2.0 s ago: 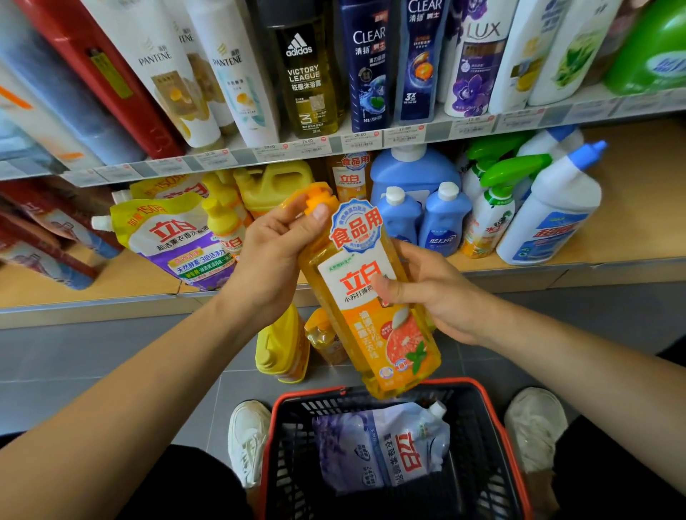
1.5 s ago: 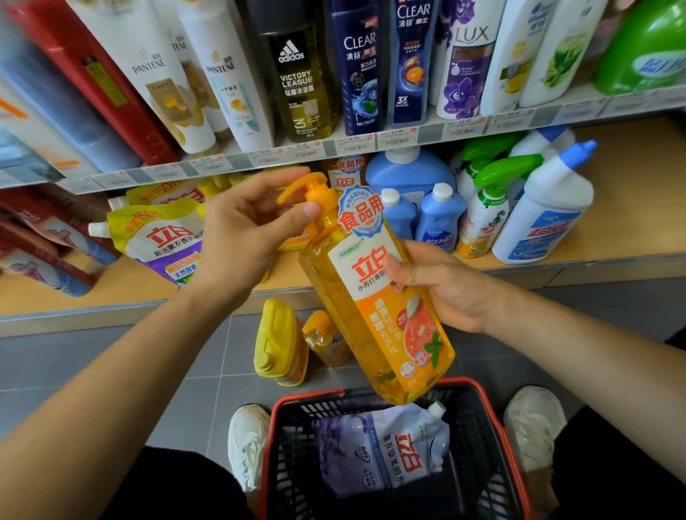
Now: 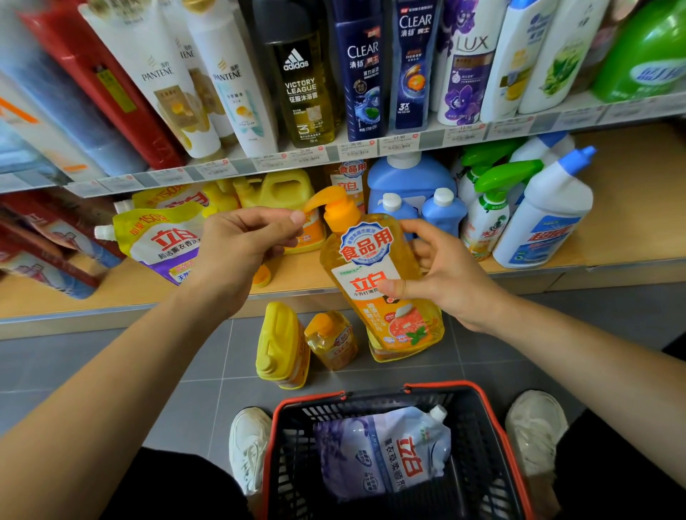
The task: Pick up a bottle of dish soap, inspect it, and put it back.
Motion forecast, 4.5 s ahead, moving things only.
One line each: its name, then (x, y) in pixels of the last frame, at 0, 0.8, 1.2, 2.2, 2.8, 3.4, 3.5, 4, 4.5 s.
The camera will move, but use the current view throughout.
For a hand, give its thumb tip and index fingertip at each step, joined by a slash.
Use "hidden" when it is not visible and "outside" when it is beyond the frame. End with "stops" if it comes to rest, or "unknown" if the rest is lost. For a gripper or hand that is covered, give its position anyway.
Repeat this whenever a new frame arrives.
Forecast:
orange dish soap pump bottle: (377, 281) (392, 251) (380, 246) (398, 273) (378, 279) (378, 274) (383, 272) (390, 260) (388, 236)
left hand: (302, 215)/(304, 222) (386, 314)/(369, 280) (374, 298)/(352, 266) (378, 263)/(366, 205) (356, 230)/(343, 244) (328, 242)/(340, 225) (318, 237)/(343, 224) (330, 260)/(331, 220) (373, 303)/(379, 301)
right hand: (380, 285)/(385, 230) (407, 231)/(406, 218) (406, 233)/(400, 242) (387, 298)/(383, 254) (384, 306)/(376, 251) (388, 297)/(384, 240) (390, 291)/(385, 239) (399, 263)/(398, 231) (395, 237)/(399, 207)

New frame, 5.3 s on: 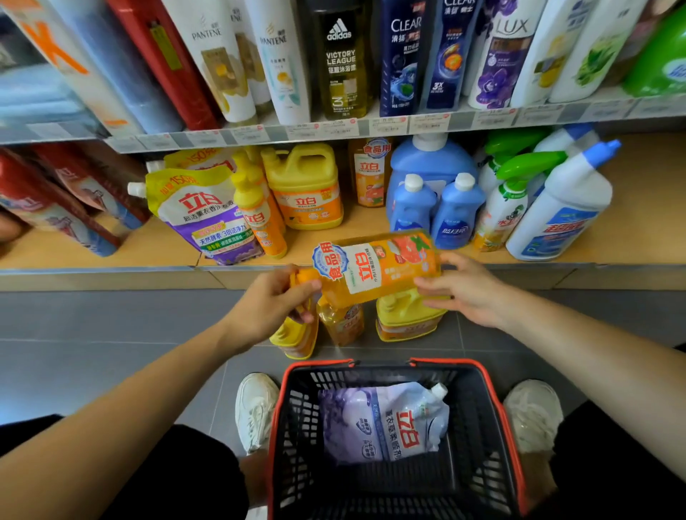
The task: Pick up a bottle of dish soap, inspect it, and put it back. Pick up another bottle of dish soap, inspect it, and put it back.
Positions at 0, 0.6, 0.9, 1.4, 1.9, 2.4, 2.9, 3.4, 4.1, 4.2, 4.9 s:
orange dish soap pump bottle: (371, 268) (351, 284) (347, 287) (347, 309) (365, 332) stops
orange dish soap pump bottle: (371, 170) (371, 170) (371, 170) (371, 170) (371, 170) (371, 170) (371, 168) (372, 172) (368, 177) (367, 180) (353, 206)
yellow detergent jug: (409, 314) (409, 314) (407, 314) (423, 309) (423, 309) (427, 317) stops
left hand: (318, 284)/(314, 291) (339, 253)/(334, 244) (345, 255)/(342, 241) (361, 280)/(359, 266) (365, 325)/(367, 304) (365, 300)/(364, 298) (380, 187)/(349, 173) (382, 212)/(359, 196) (384, 193)/(348, 182) (384, 200)/(347, 189) (358, 227)/(336, 202)
right hand: (412, 284)/(418, 266) (405, 303)/(405, 292) (418, 305)/(411, 287) (427, 295)/(431, 287) (431, 301)/(432, 287) (420, 253)/(422, 235) (412, 209)/(410, 171) (416, 217)/(413, 170) (420, 219)/(413, 170) (420, 219)/(412, 170) (414, 219)/(413, 168)

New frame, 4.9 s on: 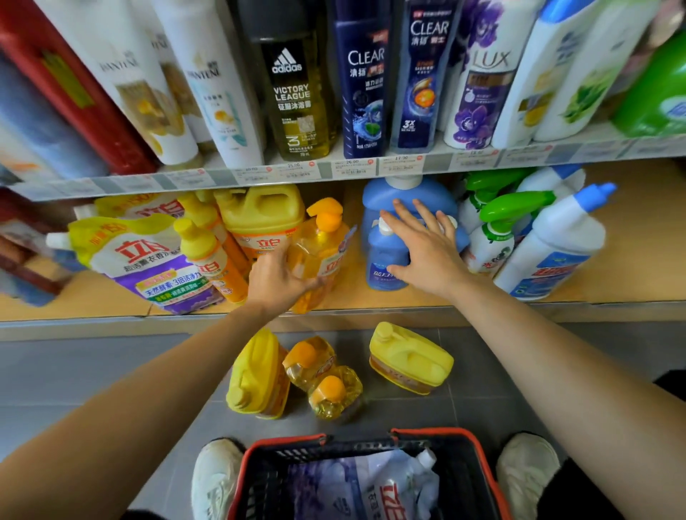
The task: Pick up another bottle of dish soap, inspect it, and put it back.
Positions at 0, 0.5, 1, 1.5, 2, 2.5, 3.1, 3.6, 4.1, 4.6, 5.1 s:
orange dish soap pump bottle: (318, 257) (328, 300) (373, 374) (356, 376) (365, 372) (364, 366) (369, 373) (377, 367) (383, 342) (380, 377) (392, 310)
left hand: (327, 276)/(301, 246) (331, 325)/(333, 262) (311, 315)/(327, 278) (345, 378)/(346, 359) (346, 372)/(351, 352) (356, 337)/(338, 330) (340, 356)/(343, 304) (299, 301)/(319, 308) (322, 320)/(329, 304) (337, 332)/(341, 282) (360, 369)/(354, 301)
right hand: (391, 265)/(387, 208) (346, 295)/(347, 236) (357, 377)/(368, 294) (355, 404)/(351, 311) (366, 396)/(359, 312) (362, 394)/(361, 312) (374, 388)/(368, 298) (380, 366)/(382, 285) (376, 364)/(378, 281) (371, 373)/(372, 293) (411, 289)/(407, 243)

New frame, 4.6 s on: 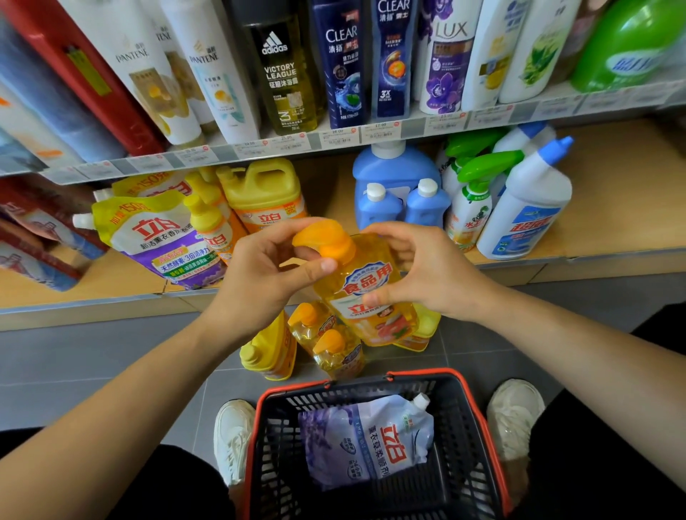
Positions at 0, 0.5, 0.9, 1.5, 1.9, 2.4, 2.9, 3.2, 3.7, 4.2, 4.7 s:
orange dish soap pump bottle: (360, 287) (368, 242) (372, 220) (373, 258) (373, 267) (360, 268) (371, 259) (369, 258) (366, 256) (370, 255) (365, 262)
left hand: (328, 263)/(329, 225) (350, 298)/(344, 249) (348, 275)/(335, 235) (367, 260)/(350, 219) (360, 226)/(363, 198) (323, 222)/(334, 207) (346, 261)/(352, 221) (345, 262)/(346, 234) (335, 243)/(334, 226) (329, 239)/(329, 221) (318, 236)/(315, 226)
right hand: (358, 297)/(356, 233) (386, 226)/(384, 192) (417, 175)/(405, 176) (383, 291)/(375, 209) (367, 296)/(366, 222) (363, 297)/(362, 226) (366, 288)/(373, 226) (364, 288)/(376, 229) (362, 286)/(375, 227) (365, 280)/(379, 222) (364, 288)/(374, 229)

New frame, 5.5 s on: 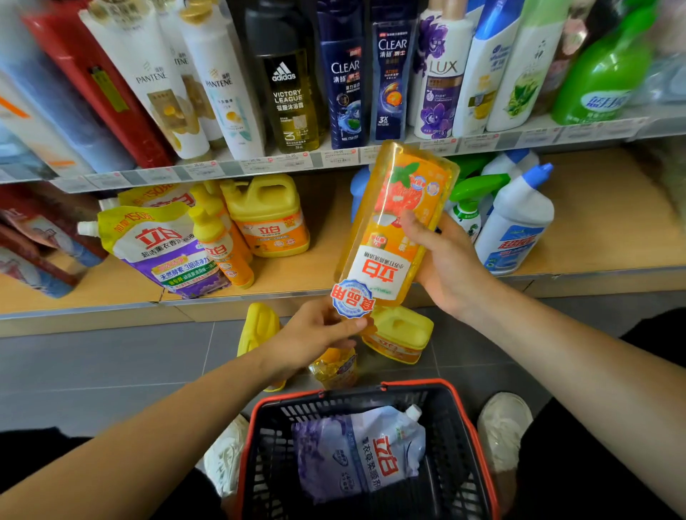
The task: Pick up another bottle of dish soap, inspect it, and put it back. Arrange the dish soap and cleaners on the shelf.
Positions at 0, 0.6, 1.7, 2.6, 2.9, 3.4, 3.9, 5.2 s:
orange dish soap pump bottle: hidden hidden hidden hidden hidden hidden (188, 277) (259, 234)
orange dish soap pump bottle: (307, 335) (307, 335) (307, 335) (307, 335) (307, 335) (307, 335) (308, 339) (290, 342)
left hand: (366, 321)/(369, 307) (323, 266)/(331, 258) (325, 253)/(350, 233) (335, 272)/(329, 253) (310, 257)/(311, 239) (303, 326)/(306, 310) (306, 332)/(302, 314) (292, 335)/(287, 321)
right hand: (401, 217)/(398, 206) (412, 226)/(398, 237) (356, 315)/(352, 259) (345, 321)/(341, 270) (345, 308)/(341, 260) (346, 269)/(355, 229) (307, 269)/(320, 234) (321, 235)/(326, 209)

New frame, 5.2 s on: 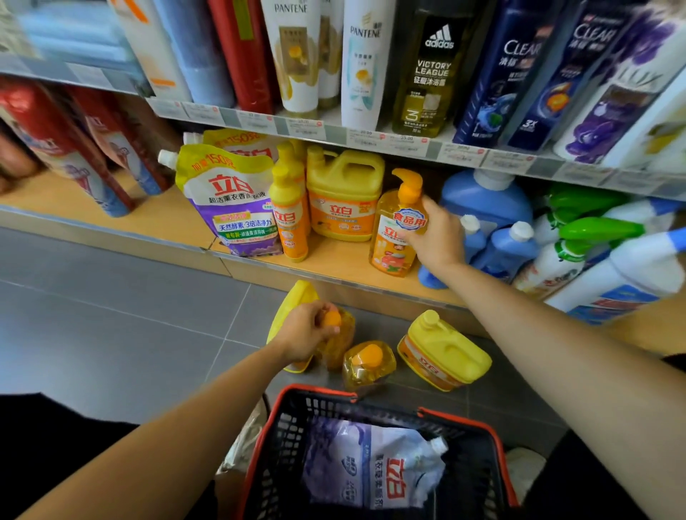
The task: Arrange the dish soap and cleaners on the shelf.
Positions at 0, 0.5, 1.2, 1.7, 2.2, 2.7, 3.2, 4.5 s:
orange dish soap pump bottle: (369, 365) (369, 365) (366, 373) (394, 363) (429, 300) (427, 280) (417, 250) (399, 237)
orange dish soap pump bottle: (399, 227) (404, 218) (464, 184) (464, 184) (464, 184) (464, 184) (464, 184) hidden
orange dish soap pump bottle: (334, 335) (340, 339) (373, 294) (423, 232) (408, 235) (411, 213) (444, 187) (444, 187)
left hand: (338, 327)/(335, 310) (339, 330)/(334, 313) (357, 263)/(358, 247) (399, 204)/(400, 188) (389, 254)/(361, 207) (397, 244)/(379, 208) (410, 290)/(383, 236) (306, 298)/(288, 288)
right hand: (399, 232)/(412, 205) (398, 245)/(427, 199) (368, 382)/(358, 353) (387, 350)/(389, 335) (447, 270)/(457, 254) (444, 252)/(453, 238) (425, 211)/(432, 196) (446, 343)/(460, 327)

